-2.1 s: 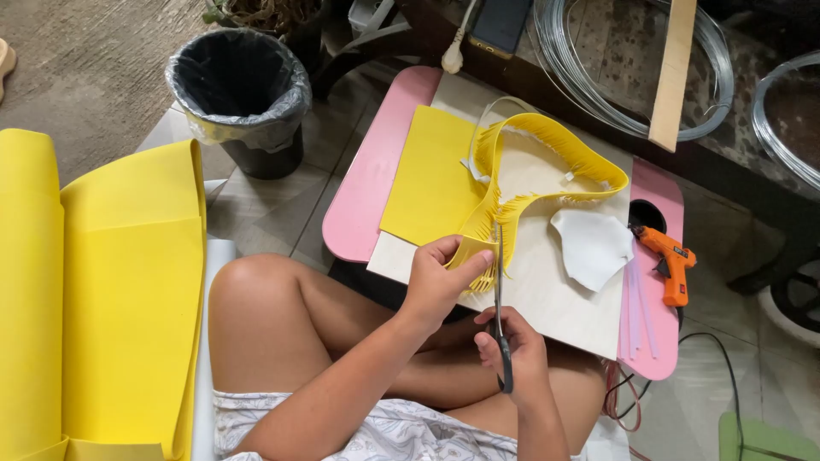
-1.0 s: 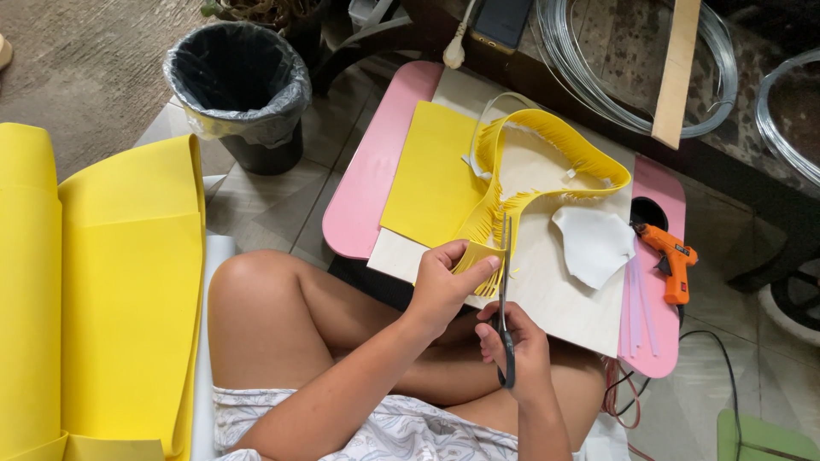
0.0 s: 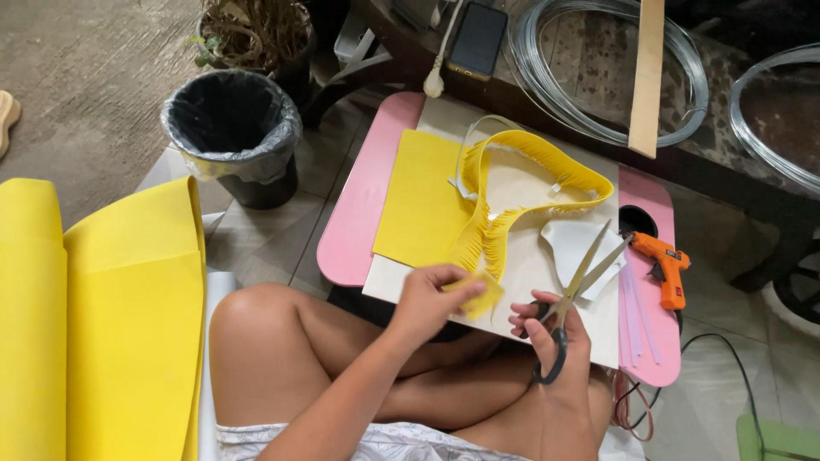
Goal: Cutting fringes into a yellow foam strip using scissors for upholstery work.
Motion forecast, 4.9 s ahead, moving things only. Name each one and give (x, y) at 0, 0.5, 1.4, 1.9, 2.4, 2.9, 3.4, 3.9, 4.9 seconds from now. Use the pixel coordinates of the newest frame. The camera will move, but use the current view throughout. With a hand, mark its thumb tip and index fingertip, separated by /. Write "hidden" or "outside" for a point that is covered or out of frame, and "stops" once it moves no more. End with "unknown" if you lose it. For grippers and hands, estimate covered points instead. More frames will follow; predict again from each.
black-handled scissors: (564, 303) (566, 289) (565, 306) (582, 315) (588, 326) (654, 333) (605, 309) (589, 306) (561, 284)
long fringed yellow foam strip: (551, 156) (551, 156) (551, 156) (551, 156) (551, 156) (551, 156) (549, 164) (546, 170) (527, 177)
rectangular yellow foam sheet: (423, 201) (423, 201) (448, 188) (378, 96) (516, 279) (571, 300) (524, 291) (510, 293) (502, 287)
short fringed yellow foam piece: (477, 295) (506, 296) (540, 255) (540, 255) hidden hidden hidden hidden hidden
left hand: (479, 289)/(476, 288) (472, 286)/(470, 278) (421, 207)/(406, 202) (383, 200)/(355, 217) (479, 327)/(463, 307) (439, 280)/(431, 270) (409, 273)/(406, 268) (409, 286)/(414, 275) (471, 276)/(461, 262)
right hand: (531, 322)/(537, 294) (532, 297)/(545, 283) (530, 319)/(543, 303) (542, 324)/(561, 304) (541, 340)/(564, 316) (606, 337)/(633, 307) (573, 321)/(566, 317) (560, 327)/(554, 310) (529, 303)/(542, 277)

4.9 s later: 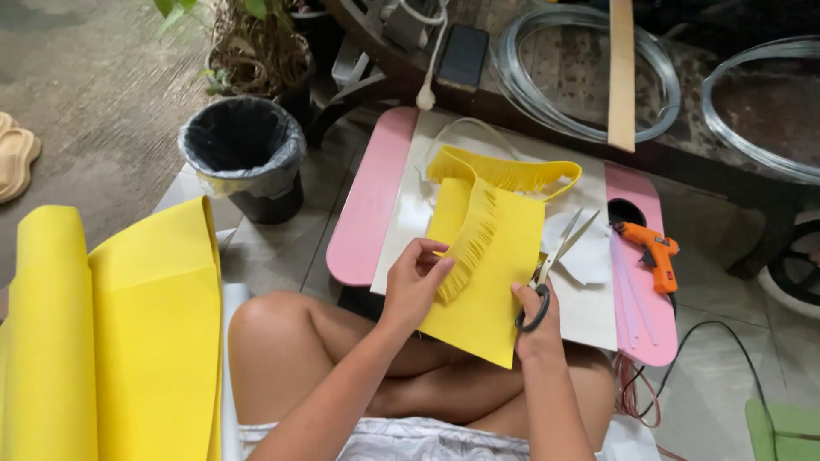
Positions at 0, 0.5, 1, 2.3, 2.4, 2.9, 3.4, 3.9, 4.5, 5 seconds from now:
long fringed yellow foam strip: (509, 173) (502, 174) (502, 174) (505, 173) (507, 174) (492, 172) (495, 169) (485, 170) stops
rectangular yellow foam sheet: (489, 273) (482, 274) (479, 284) (472, 281) (471, 281) (471, 271) (486, 272) stops
left hand: (456, 261)/(448, 250) (423, 298)/(419, 293) (428, 299)/(427, 271) (448, 207)/(431, 194) (448, 206)/(435, 193) (424, 204)/(424, 193) (453, 217)/(439, 184) (442, 230)/(426, 185) (434, 231)/(421, 206) (444, 281)/(432, 242)

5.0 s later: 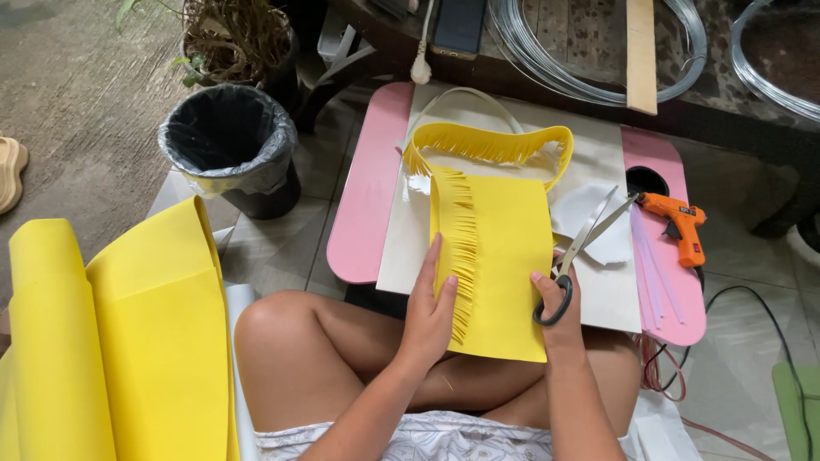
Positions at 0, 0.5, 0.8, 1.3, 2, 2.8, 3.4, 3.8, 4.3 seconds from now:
black-handled scissors: (568, 259) (575, 262) (577, 261) (580, 256) (581, 261) stops
long fringed yellow foam strip: (487, 146) (492, 150) (491, 153) (492, 149) (500, 132) (492, 143) (509, 144) (502, 144) (494, 146)
rectangular yellow foam sheet: (493, 266) (500, 264) (504, 263) (504, 264) (506, 273) (509, 276) (503, 281) stops
tiny yellow foam scrap: (448, 383) (448, 383) (436, 380) hidden hidden (359, 289) (423, 221) hidden hidden
left hand: (451, 276)/(436, 233) (397, 306)/(395, 299) (426, 381)/(439, 363) (449, 350)/(445, 353) (494, 292)/(484, 292) (355, 305)/(354, 301) (417, 236)/(417, 228) (442, 245)/(429, 215) (435, 208)/(424, 191)
right hand: (538, 271)/(548, 254) (547, 280)/(547, 255) (552, 279)/(544, 258) (552, 278)/(549, 252) (553, 281)/(550, 256) (556, 287)/(540, 273) (555, 289)/(548, 263) (554, 289)/(546, 267) (551, 283)/(544, 284)

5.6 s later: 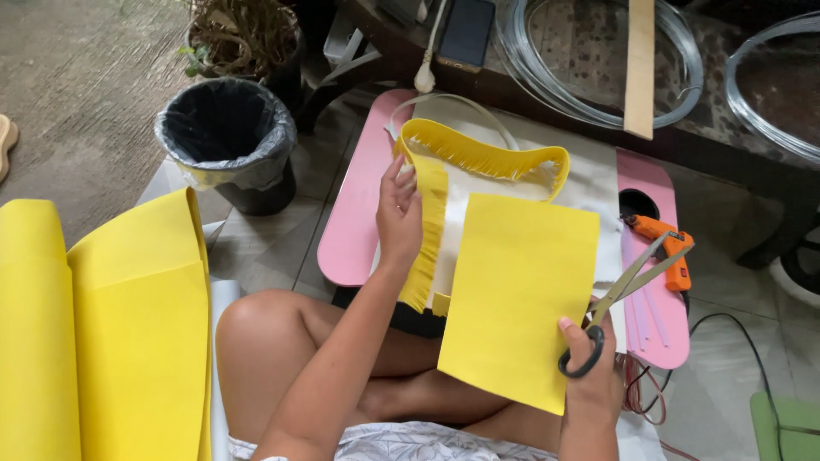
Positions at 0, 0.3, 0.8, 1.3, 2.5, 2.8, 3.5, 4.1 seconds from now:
black-handled scissors: (601, 307) (615, 302) (607, 307) (540, 344) (486, 331) (485, 332) (482, 335) (449, 371)
long fringed yellow foam strip: (484, 156) (515, 169) stops
rectangular yellow foam sheet: (521, 301) (532, 281) (521, 277) (426, 206) (428, 205) (428, 205) (426, 206) (368, 272)
left hand: (418, 195)/(403, 157) (467, 243)/(449, 206) (482, 303)/(480, 295) (409, 242)/(406, 247) (408, 241)/(404, 264) (409, 242)/(404, 264) (406, 244)/(405, 257) (341, 284)/(338, 285)
right hand: (570, 327)/(578, 295) (570, 310)/(596, 282) (568, 323)/(581, 286) (520, 365)/(519, 335) (473, 371)/(469, 354) (472, 373)/(469, 356) (470, 379)/(466, 360) (443, 407)/(435, 398)

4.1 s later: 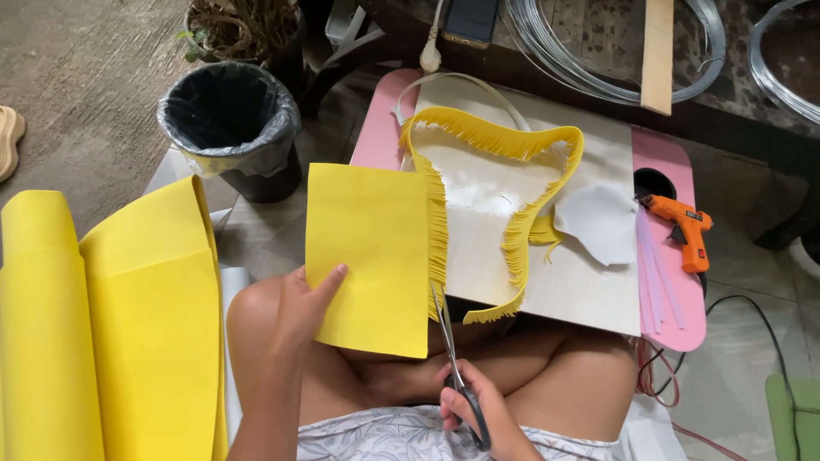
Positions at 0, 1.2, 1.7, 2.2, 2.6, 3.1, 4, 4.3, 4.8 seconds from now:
black-handled scissors: (451, 356) (464, 348) (484, 292) (498, 288) (494, 285) (483, 282) (398, 247) (403, 243) (431, 215)
long fringed yellow foam strip: (497, 138) (497, 138) (474, 143) (475, 145) (483, 140) (483, 140) (480, 133) stops
rectangular yellow foam sheet: (368, 259) (299, 294) (339, 340) (398, 292) (412, 283) (402, 294) stops
left hand: (340, 271)/(338, 272) (265, 303)/(264, 303) (306, 340)/(304, 338) (371, 300)/(368, 299) (388, 287)/(384, 288) (374, 305)/(369, 306) (380, 300)/(378, 301) stops
right hand: (445, 392)/(438, 383) (439, 378)/(453, 350) (451, 307)/(464, 296) (466, 308)/(482, 292) (471, 309)/(482, 291) (462, 313)/(479, 292) (418, 262)/(408, 242) (422, 264)/(412, 239) (418, 250)/(446, 218)

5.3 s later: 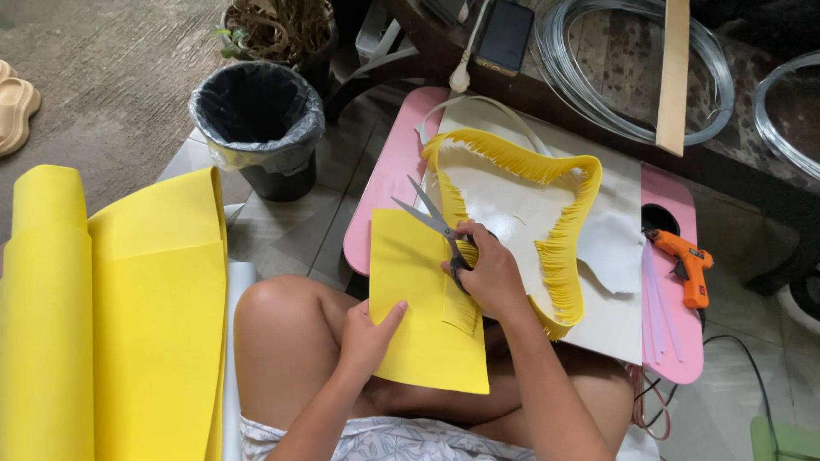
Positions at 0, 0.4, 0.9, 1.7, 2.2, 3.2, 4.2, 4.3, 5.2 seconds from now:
black-handled scissors: (448, 233) (424, 325) (433, 317) (425, 247) (496, 447) (452, 390) (467, 434) (470, 450) (457, 405)
right hand: (444, 270)/(459, 234) (442, 337)/(429, 313) (446, 333)/(437, 304) (433, 270)/(434, 239) outside/(487, 440) (444, 410)/(431, 411) outside outside (451, 436)/(439, 437)

